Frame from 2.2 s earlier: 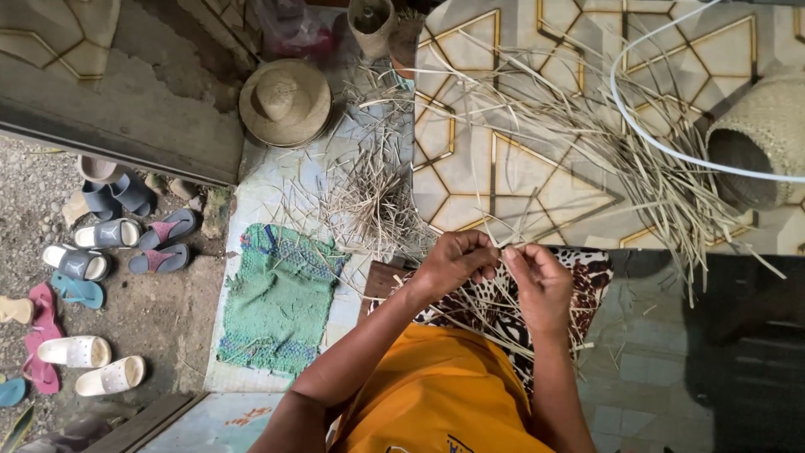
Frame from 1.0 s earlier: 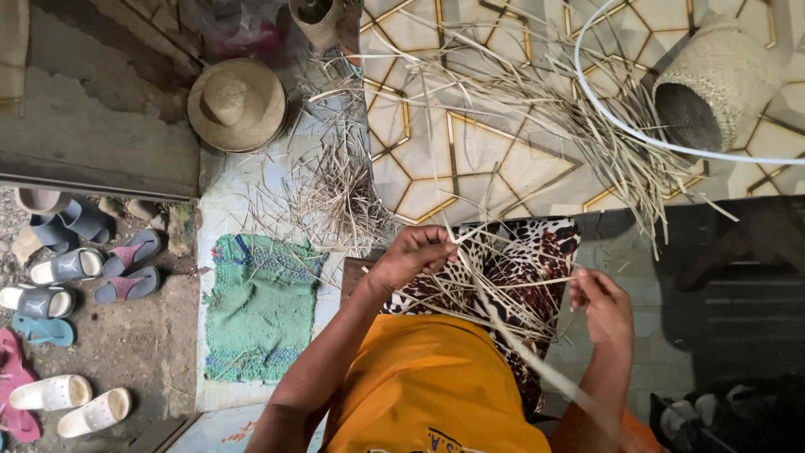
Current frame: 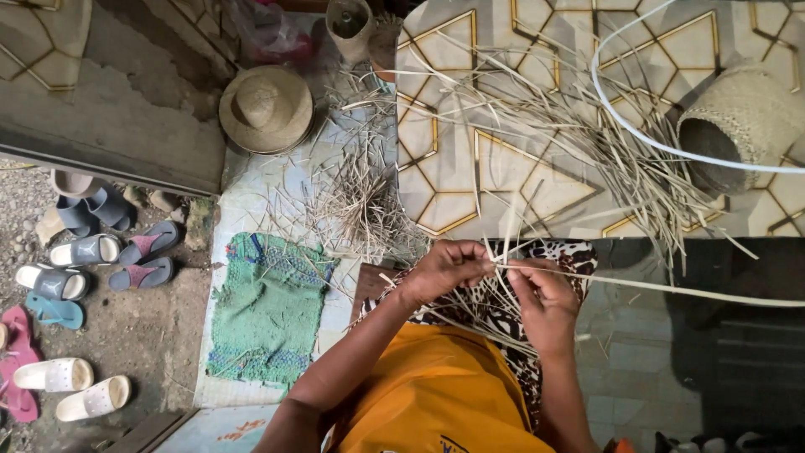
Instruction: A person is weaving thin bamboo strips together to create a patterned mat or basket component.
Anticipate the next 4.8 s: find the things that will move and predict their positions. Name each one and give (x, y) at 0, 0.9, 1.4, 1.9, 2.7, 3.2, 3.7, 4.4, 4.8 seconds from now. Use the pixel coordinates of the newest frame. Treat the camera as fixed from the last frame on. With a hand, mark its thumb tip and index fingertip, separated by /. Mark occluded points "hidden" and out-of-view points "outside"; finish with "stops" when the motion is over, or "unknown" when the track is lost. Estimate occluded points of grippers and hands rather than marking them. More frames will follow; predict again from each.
bunch of interwoven bamboo strips: (498, 260) (499, 259) (497, 258) (497, 260) (491, 253) (488, 252) (480, 244) (452, 227) (432, 233)
left hand: (491, 266)/(490, 270) (497, 264)/(500, 268) (492, 259)/(496, 273) (490, 267)/(492, 275) (490, 256)/(484, 268) (484, 251)/(481, 264) (483, 248)/(480, 260) (454, 228)/(458, 224) (430, 234)/(434, 234)
right hand: (510, 270)/(510, 266) (508, 268)/(507, 264) (510, 264)/(508, 264) (506, 261)/(505, 255) (504, 261)/(499, 259) (499, 264)/(491, 253) (484, 249)/(493, 250) (400, 364)/(385, 353) (645, 340)/(641, 327)

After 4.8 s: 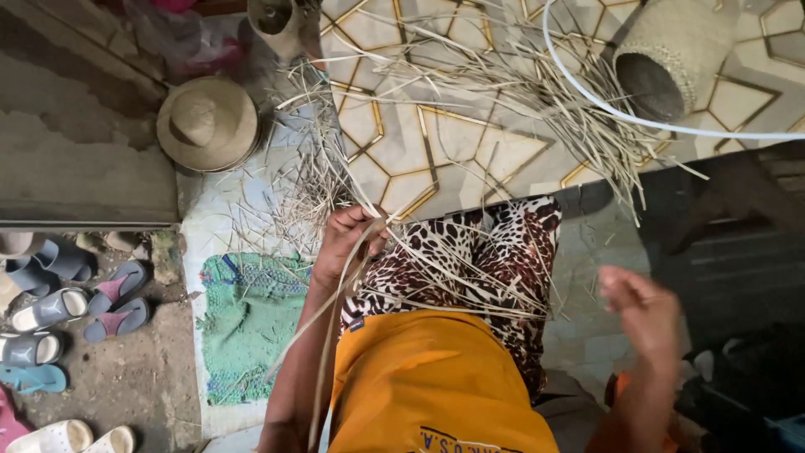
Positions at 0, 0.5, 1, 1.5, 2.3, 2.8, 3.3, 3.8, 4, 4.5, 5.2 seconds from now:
bunch of interwoven bamboo strips: (381, 221) (384, 220) (394, 221) (458, 248) (459, 244) (457, 241) (452, 239) (452, 238) (451, 236) (451, 238) (445, 229)
thin bamboo strip: hidden (553, 274) (640, 270) (528, 215) hidden hidden hidden hidden hidden hidden hidden
left hand: (379, 223)/(383, 222) (383, 219)/(384, 219) (391, 225)/(396, 220) (452, 253)/(455, 255) (455, 250)/(453, 251) (451, 247)/(454, 253) (450, 242)/(449, 250) (447, 242)/(447, 251) (444, 239)/(447, 244) (444, 237)/(441, 249) (440, 232)/(437, 245)
right hand: (610, 282)/(606, 270) (564, 305)/(564, 305) (744, 334)/(731, 316) (522, 271)/(522, 261) (471, 255)/(467, 241) (467, 250)/(463, 238) (464, 245)/(460, 234) (466, 244)/(461, 233) (467, 241)/(460, 231) (461, 249)/(459, 223) (456, 244)/(452, 233)

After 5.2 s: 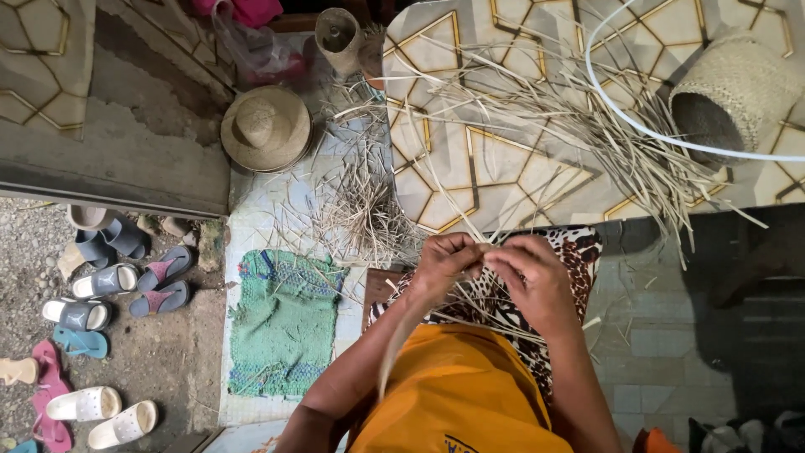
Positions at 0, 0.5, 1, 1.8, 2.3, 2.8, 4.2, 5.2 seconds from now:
bunch of interwoven bamboo strips: (485, 247) (477, 237) (469, 229) (472, 229) (473, 230) (476, 228) (515, 237) (517, 241)
thin bamboo strip: hidden hidden hidden hidden hidden (529, 332) (581, 253) hidden
left hand: (480, 248)/(476, 261) (471, 233)/(465, 241) (466, 229)/(465, 233) (468, 232)/(473, 229) (470, 233)/(474, 230) (471, 232)/(476, 230) (511, 235)/(508, 239) (510, 236)/(504, 244)
right hand: (495, 262)/(491, 251) (546, 290)/(541, 285) (600, 325)/(601, 316) (551, 335)/(561, 335) (584, 349)/(583, 335) (553, 331)/(565, 338) (571, 283)/(569, 273) (528, 262)/(530, 242)

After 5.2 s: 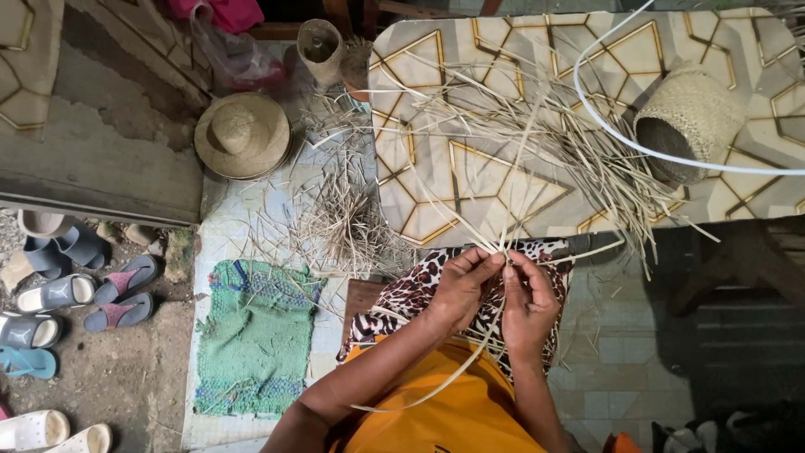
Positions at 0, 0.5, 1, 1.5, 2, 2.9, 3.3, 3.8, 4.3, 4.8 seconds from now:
right hand: (513, 272)/(515, 252) (515, 271)/(524, 258) (506, 269)/(516, 252) (497, 268)/(500, 250) (496, 264)/(495, 245) (507, 256)/(509, 247) (520, 260)/(512, 252) (503, 258)/(508, 237) (501, 252)/(511, 233) (506, 249)/(518, 226)

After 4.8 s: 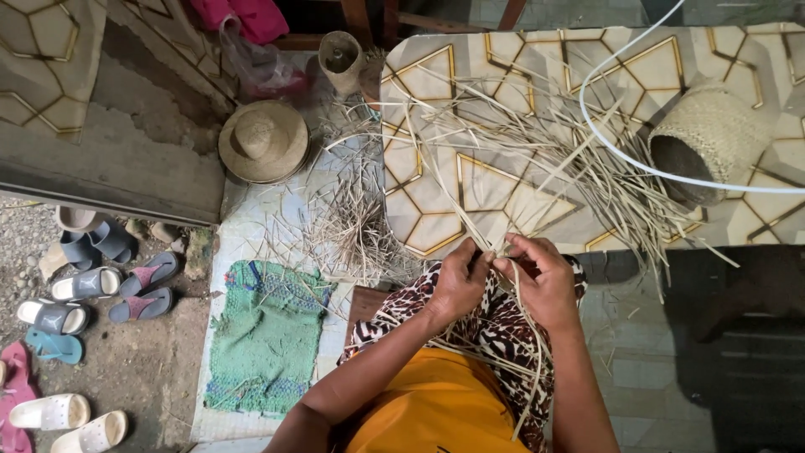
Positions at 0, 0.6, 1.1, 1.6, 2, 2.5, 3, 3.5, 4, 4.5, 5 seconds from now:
bunch of interwoven bamboo strips: (496, 253) (498, 259) (501, 259) (498, 258) (495, 258) (498, 269) (499, 266) (498, 275) (496, 277) (491, 274) (508, 269)
left hand: (489, 254)/(491, 257) (489, 265)/(493, 272) (493, 261)/(497, 269) (493, 276)/(492, 281) (494, 281)/(493, 288) (493, 284)/(491, 291) (490, 276)/(500, 273) (480, 278)/(493, 270) (472, 278)/(485, 277) (475, 287)/(468, 287) (502, 277)/(502, 275)
right hand: (498, 262)/(510, 239) (508, 273)/(498, 253) (503, 284)/(504, 257) (503, 269)/(505, 248) (497, 264)/(503, 258) (495, 282)/(496, 257) (503, 277)/(497, 269) (504, 275)/(500, 273) (505, 280)/(501, 279) (502, 281)/(499, 277) (506, 273)/(502, 269)

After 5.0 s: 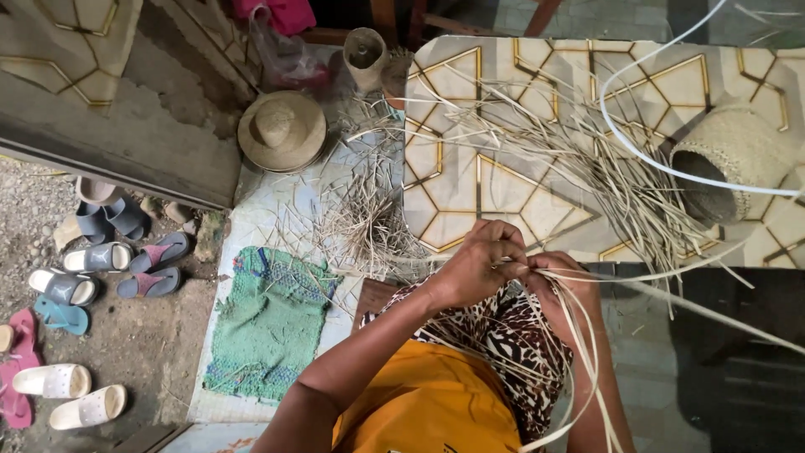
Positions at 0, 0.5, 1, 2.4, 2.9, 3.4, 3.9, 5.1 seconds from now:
bunch of interwoven bamboo strips: (530, 266) (521, 256) (523, 279) (519, 212) (502, 202) (497, 184) (493, 185) (500, 197)
left hand: (523, 273)/(524, 271) (500, 263)/(507, 239) (502, 277)/(536, 250) (497, 222)/(496, 221) (483, 210)/(482, 211) (447, 124)/(436, 102) (507, 161)/(521, 173) (414, 112)/(438, 130)
right hand: (527, 269)/(524, 265) (527, 251)/(524, 247) (512, 273)/(510, 281) (525, 222)/(536, 183) (515, 224)/(512, 206) (504, 203)/(510, 202) (501, 209)/(505, 197) (539, 231)/(540, 229)

